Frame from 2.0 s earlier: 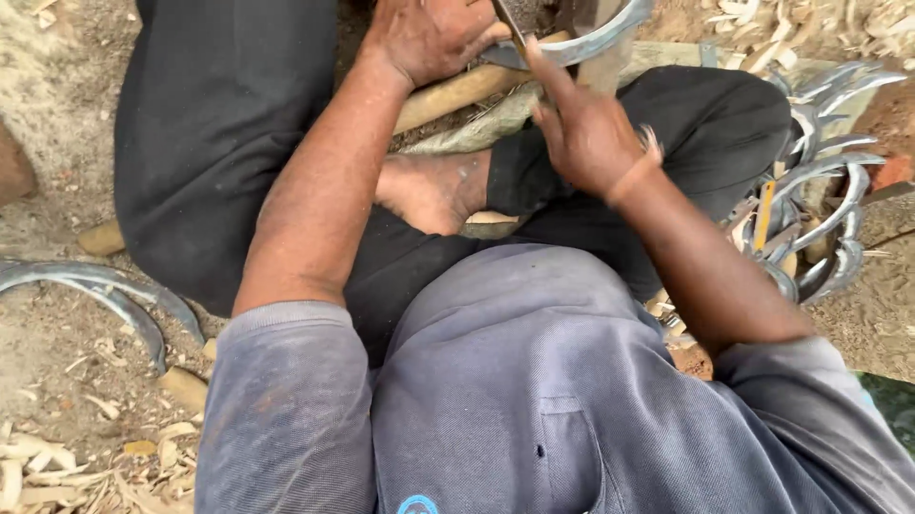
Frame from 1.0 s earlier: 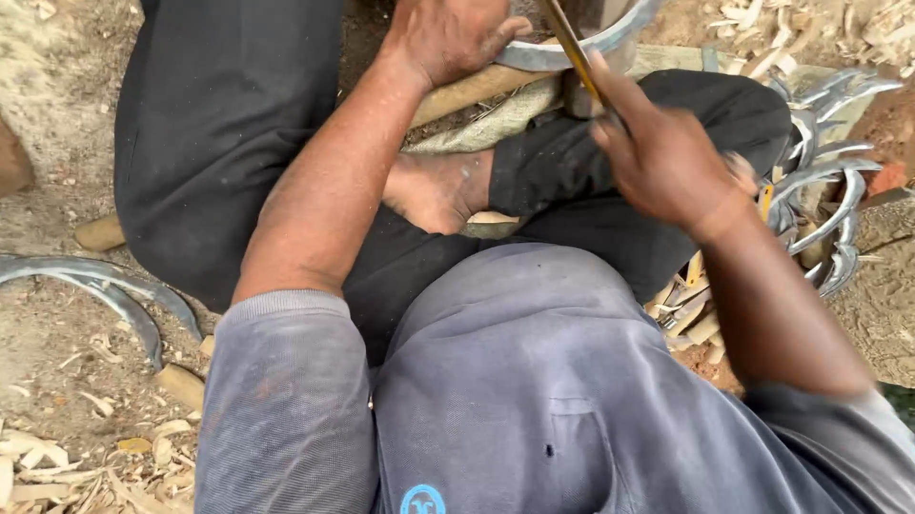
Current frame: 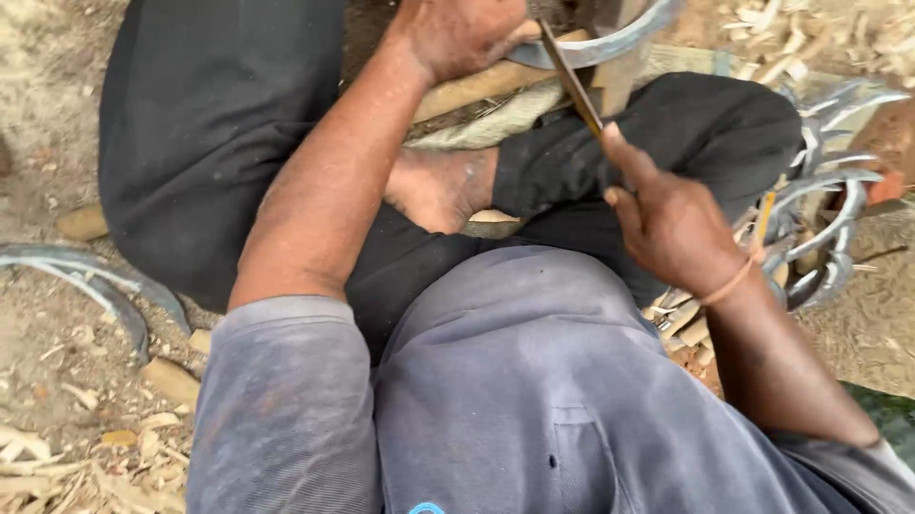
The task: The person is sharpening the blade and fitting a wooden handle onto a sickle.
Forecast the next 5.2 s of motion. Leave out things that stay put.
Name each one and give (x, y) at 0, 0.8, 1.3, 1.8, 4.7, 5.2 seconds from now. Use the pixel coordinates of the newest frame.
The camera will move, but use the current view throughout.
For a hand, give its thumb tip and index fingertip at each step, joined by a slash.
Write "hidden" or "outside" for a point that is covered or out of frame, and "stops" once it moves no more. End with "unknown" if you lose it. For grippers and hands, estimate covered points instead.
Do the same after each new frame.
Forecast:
curved steel sickle: (569, 54) (561, 55) (569, 60) (557, 55) (560, 45) (548, 49)
metal file with yellow edge: (576, 89) (549, 63) (570, 97) (586, 78) (529, 24) (612, 71)
right hand: (604, 180)/(606, 111) (573, 153)/(579, 84) (587, 182)/(588, 114) (624, 162)/(632, 91) (564, 110)/(558, 43) (639, 174)/(664, 95)

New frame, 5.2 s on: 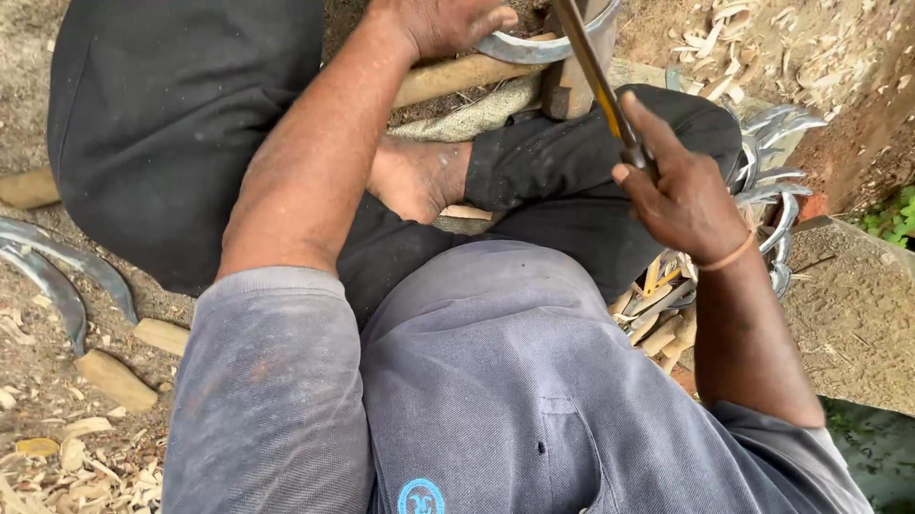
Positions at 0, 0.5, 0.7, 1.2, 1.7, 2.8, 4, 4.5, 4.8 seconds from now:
metal file with yellow edge: (592, 69) (530, 19) (566, 86) (608, 46) (560, 94) (534, 24) (545, 67) (530, 36) (559, 94)
right hand: (616, 168)/(639, 93) (567, 114)/(563, 54) (586, 173)/(590, 111) (611, 140)/(632, 65) (588, 201)/(597, 135) (559, 113)/(559, 57) (569, 162)/(570, 96) (552, 125)/(555, 61) (582, 188)/(586, 117)

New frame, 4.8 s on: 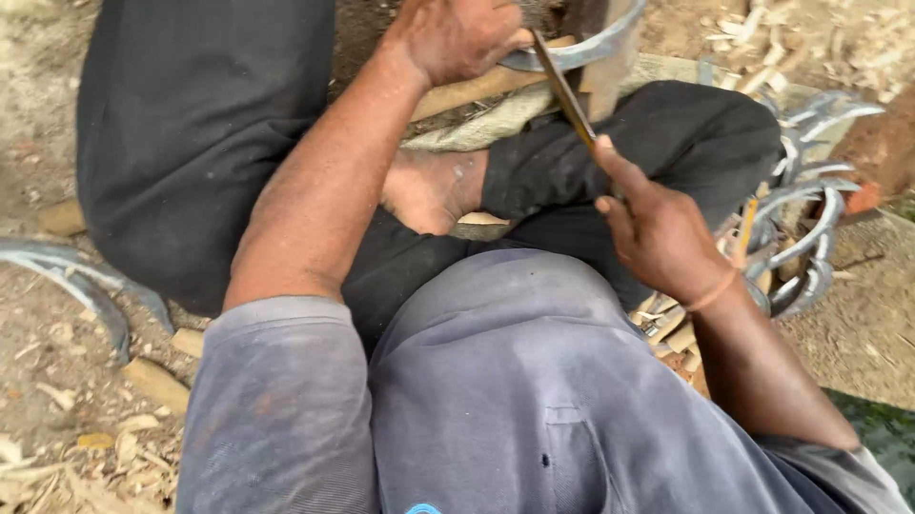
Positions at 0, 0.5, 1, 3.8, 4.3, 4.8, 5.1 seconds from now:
metal file with yellow edge: (568, 99) (588, 77) (577, 95) (565, 74) (563, 95) (559, 90) (540, 44)
right hand: (595, 194)/(597, 121) (618, 171)/(624, 103) (614, 201)/(618, 133) (597, 170)/(594, 111) (601, 189)/(609, 116) (577, 171)/(579, 103) (562, 115)/(564, 46)

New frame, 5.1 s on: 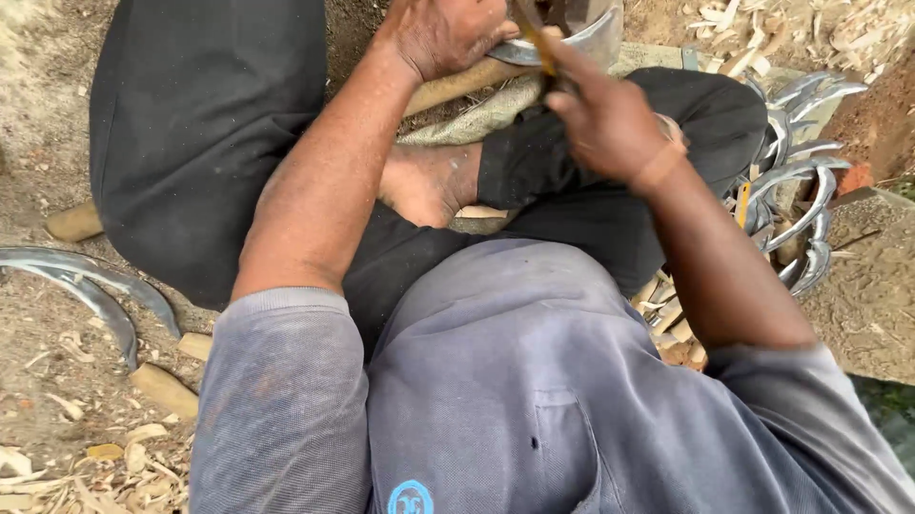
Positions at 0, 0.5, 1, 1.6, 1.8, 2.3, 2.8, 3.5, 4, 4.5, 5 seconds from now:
metal file with yellow edge: (533, 36) (526, 32) (530, 30) (567, 99) (520, 27) (531, 28) (536, 49) (571, 96) (532, 29) (533, 30) (541, 34)
left hand: (522, 33)/(496, 18) (525, 43)/(498, 27) (525, 44)/(501, 29) (525, 43)/(496, 34) (522, 42)/(495, 33) (524, 42)/(496, 34) (523, 41)/(497, 30) (531, 40)/(497, 32) (531, 44)/(505, 34) (534, 43)/(513, 34) (530, 42)/(510, 26)
right hand: (558, 106)/(558, 36) (562, 118)/(555, 55) (553, 120)/(550, 59) (593, 187)/(593, 115) (551, 119)/(548, 53) (550, 117)/(552, 57) (561, 141)/(563, 74) (607, 183)/(613, 116) (556, 118)/(551, 52) (568, 121)/(563, 56) (566, 125)/(566, 62)

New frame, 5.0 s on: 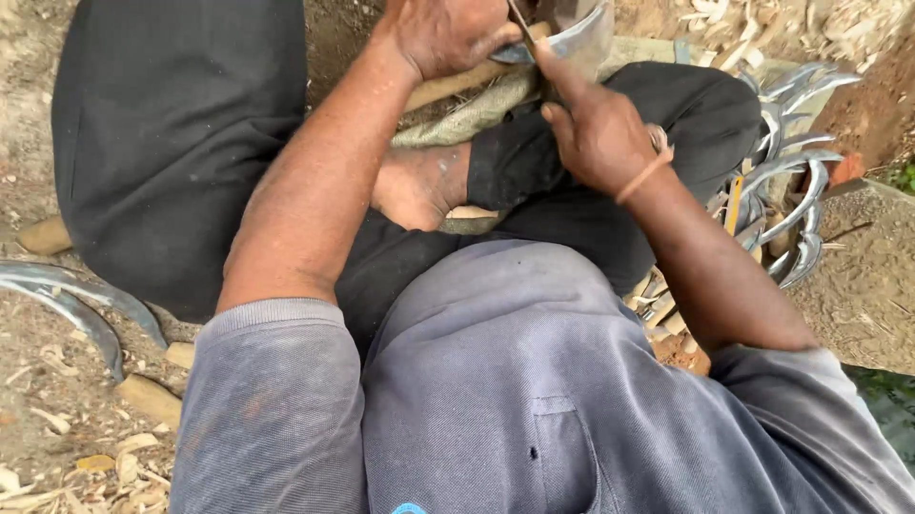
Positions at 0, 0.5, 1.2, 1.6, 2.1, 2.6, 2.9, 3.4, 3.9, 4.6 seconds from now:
metal file with yellow edge: (523, 27) (548, 44) (509, 16) (570, 68) (560, 78) (582, 64) (564, 86) (543, 73) (556, 76) (515, 20)
right hand: (551, 118)/(549, 55) (562, 112)/(563, 37) (538, 98)/(530, 32) (621, 162)/(618, 90) (596, 164)/(589, 101) (609, 144)/(618, 70) (606, 181)/(605, 113) (576, 159)/(570, 90) (592, 173)/(584, 106) (552, 118)/(544, 49)

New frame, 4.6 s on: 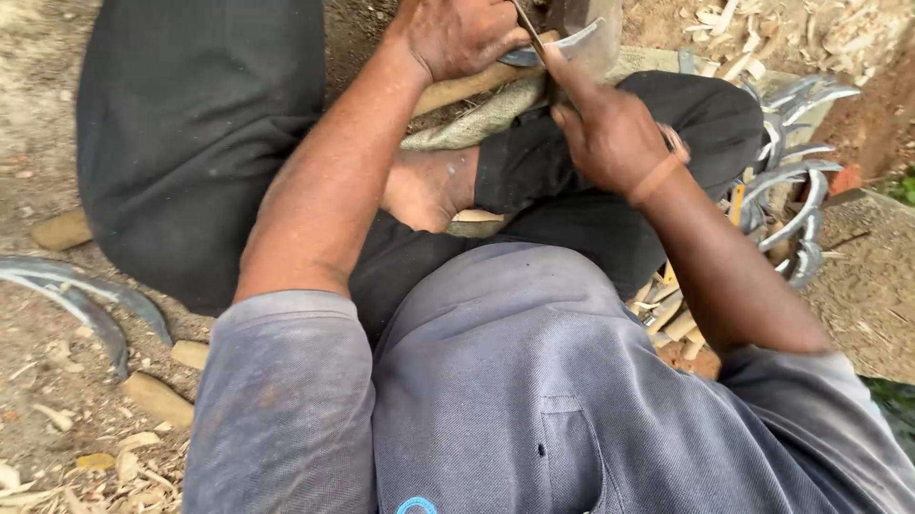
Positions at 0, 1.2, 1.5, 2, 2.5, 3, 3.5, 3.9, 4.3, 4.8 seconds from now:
metal file with yellow edge: (530, 30) (517, 30) (554, 90) (535, 64) (523, 34) (562, 62) (539, 34) (533, 34) (554, 65) (527, 38)
left hand: (526, 38)/(507, 26) (517, 44)/(498, 37) (514, 42)/(489, 35) (519, 45)/(487, 41) (520, 49)/(492, 39) (531, 40)/(509, 28) (538, 45)/(516, 34) (535, 50)/(515, 36) (530, 50)/(505, 42) (526, 46)/(506, 37)
right hand: (563, 126)/(558, 59) (556, 127)/(550, 62) (580, 177)/(578, 114) (558, 145)/(556, 78) (551, 121)/(548, 60) (604, 138)/(589, 71) (578, 122)/(569, 55) (566, 119)/(560, 48) (583, 149)/(580, 88) (569, 133)/(563, 71)

